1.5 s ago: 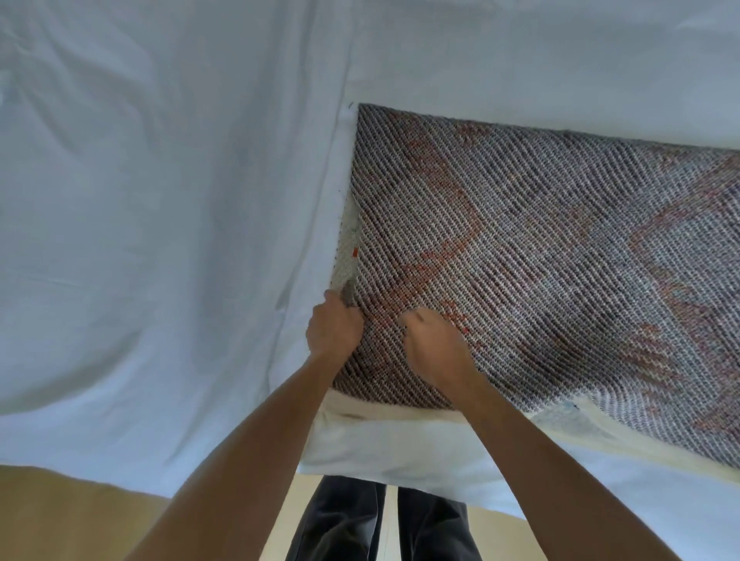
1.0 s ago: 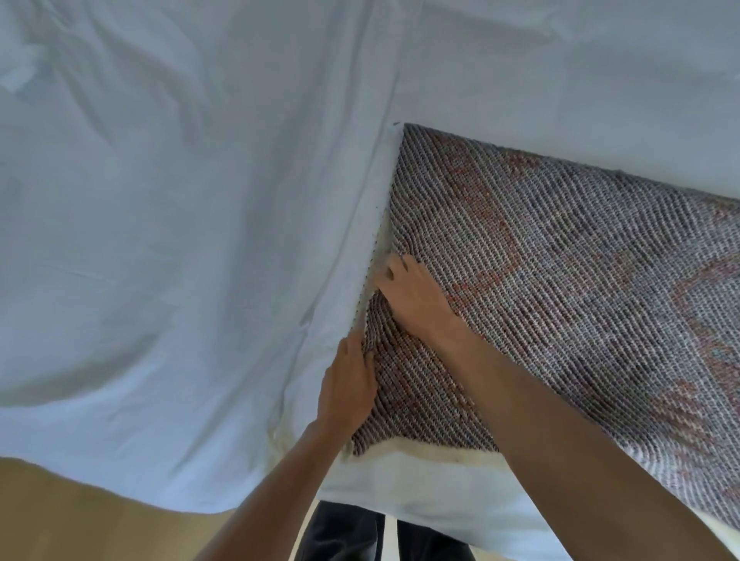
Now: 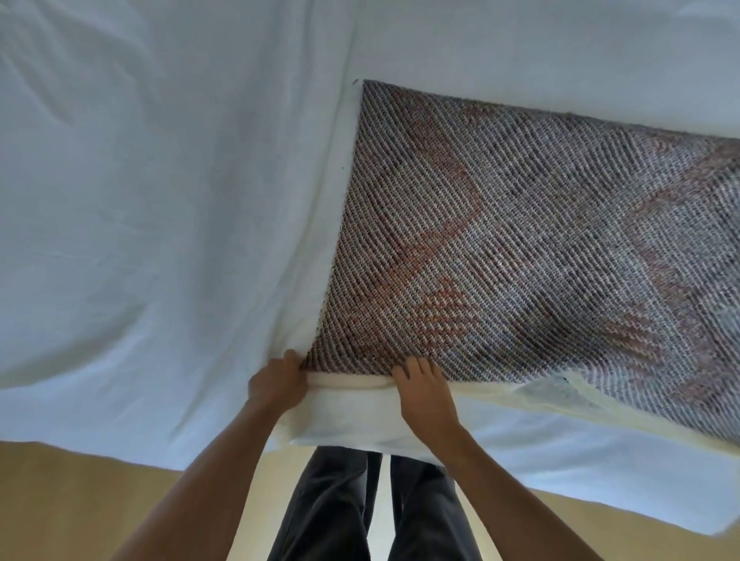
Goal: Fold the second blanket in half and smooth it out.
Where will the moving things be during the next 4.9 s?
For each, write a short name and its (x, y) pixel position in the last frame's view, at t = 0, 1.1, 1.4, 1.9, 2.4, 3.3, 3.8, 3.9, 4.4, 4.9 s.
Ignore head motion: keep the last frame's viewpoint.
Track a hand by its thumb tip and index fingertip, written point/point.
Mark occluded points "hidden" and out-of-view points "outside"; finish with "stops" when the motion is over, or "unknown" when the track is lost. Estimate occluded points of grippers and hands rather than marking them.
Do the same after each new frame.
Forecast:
gray and orange woven blanket: (549, 249) (562, 260) (566, 261) (552, 261) (568, 258) (608, 272) (604, 279) (588, 270) (486, 249) (451, 242)
left hand: (300, 366)/(295, 362) (505, 385)/(519, 354) (502, 391)/(508, 366) (546, 404)/(557, 379) (605, 416)/(626, 398) (720, 346)/(699, 347) (680, 252)/(716, 198) (638, 247)/(677, 197) (428, 222)/(437, 187) (379, 240)/(378, 204)
right hand: (416, 407)/(403, 388) (630, 409)/(623, 401) (637, 438)/(637, 425) (688, 462)/(674, 424) outside/(738, 457) (738, 405)/outside (630, 387)/(628, 355) (601, 380)/(600, 347) (411, 351)/(416, 321) (347, 352)/(355, 323)

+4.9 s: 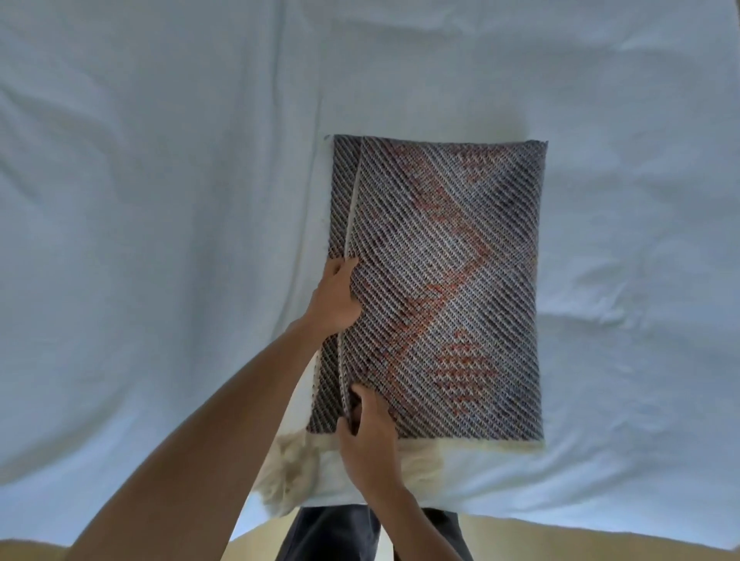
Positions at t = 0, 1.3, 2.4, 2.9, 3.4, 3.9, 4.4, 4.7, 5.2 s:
gray and orange woven blanket: (434, 289) (430, 285) (432, 289) (424, 282) (424, 274) (428, 270) (425, 269) (432, 272) (438, 339)
left hand: (363, 293)/(358, 256) (337, 439)/(311, 424) (341, 335)/(331, 331) (331, 264)/(332, 274) (353, 144)/(344, 151) (401, 167)/(386, 142) (400, 158)/(382, 137) (404, 152)/(382, 135) (393, 271)/(388, 233)
right hand: (341, 414)/(347, 381) (375, 409)/(369, 389) (364, 268)/(345, 239) (352, 217)/(326, 203) (481, 168)/(481, 146) (470, 177)/(487, 150) (471, 167)/(489, 147) (483, 157)/(507, 142) (524, 269)/(521, 238)

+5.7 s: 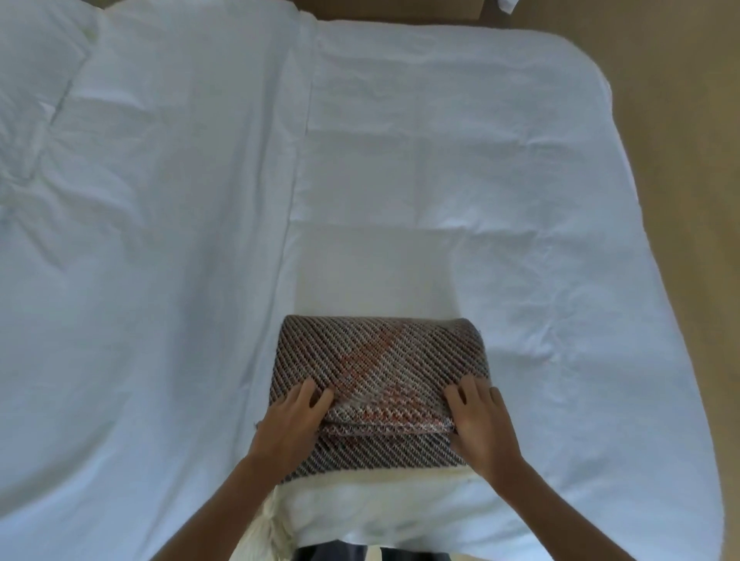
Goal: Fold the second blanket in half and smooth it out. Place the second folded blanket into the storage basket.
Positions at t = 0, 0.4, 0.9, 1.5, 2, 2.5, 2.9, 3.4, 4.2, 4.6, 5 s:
gray and orange woven blanket: (379, 391) (379, 398) (380, 400) (380, 400) (381, 403) (383, 402) (383, 403) (382, 402) (385, 417) (423, 475) (454, 516)
left hand: (297, 449)/(320, 408) (305, 505)/(322, 453) (350, 389)/(349, 385) (351, 359)/(329, 329) (327, 377)/(305, 348) (373, 428)/(366, 394) (333, 435)/(320, 401) (317, 399)/(283, 389) (323, 412)/(304, 395) (319, 460)/(301, 423) (353, 460)/(339, 418)
right hand: (462, 441)/(453, 407) (468, 466)/(451, 444) (424, 397)/(420, 391) (404, 355)/(420, 327) (431, 371)/(450, 343) (385, 419)/(390, 387) (421, 424)/(430, 392) (451, 406)/(474, 380) (446, 408)/(463, 397) (524, 497)/(511, 441) outside/(577, 516)

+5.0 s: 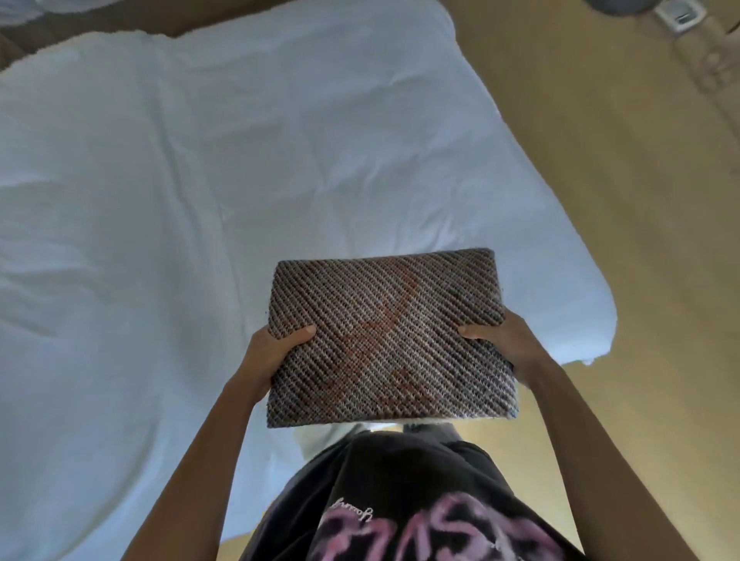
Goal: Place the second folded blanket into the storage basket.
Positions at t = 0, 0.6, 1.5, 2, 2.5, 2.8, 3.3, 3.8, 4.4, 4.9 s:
gray and orange woven blanket: (390, 338) (503, 479) outside outside outside outside outside hidden outside outside
left hand: (316, 331)/(307, 322) (460, 409)/(451, 380) outside outside outside outside outside unknown
right hand: (454, 334)/(460, 309) (575, 549)/(586, 538) outside outside outside outside outside unknown

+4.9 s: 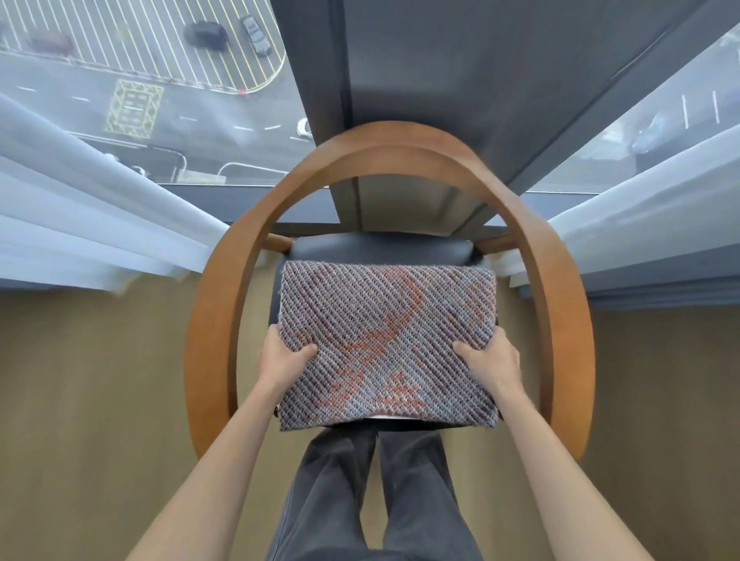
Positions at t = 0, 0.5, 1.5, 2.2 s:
left hand: (315, 347)/(291, 328) (360, 320)/(351, 284) (375, 341)/(368, 305) (340, 358)/(324, 321)
right hand: (456, 340)/(480, 328) (421, 316)/(428, 286) (387, 344)/(396, 310) (420, 361)/(438, 328)

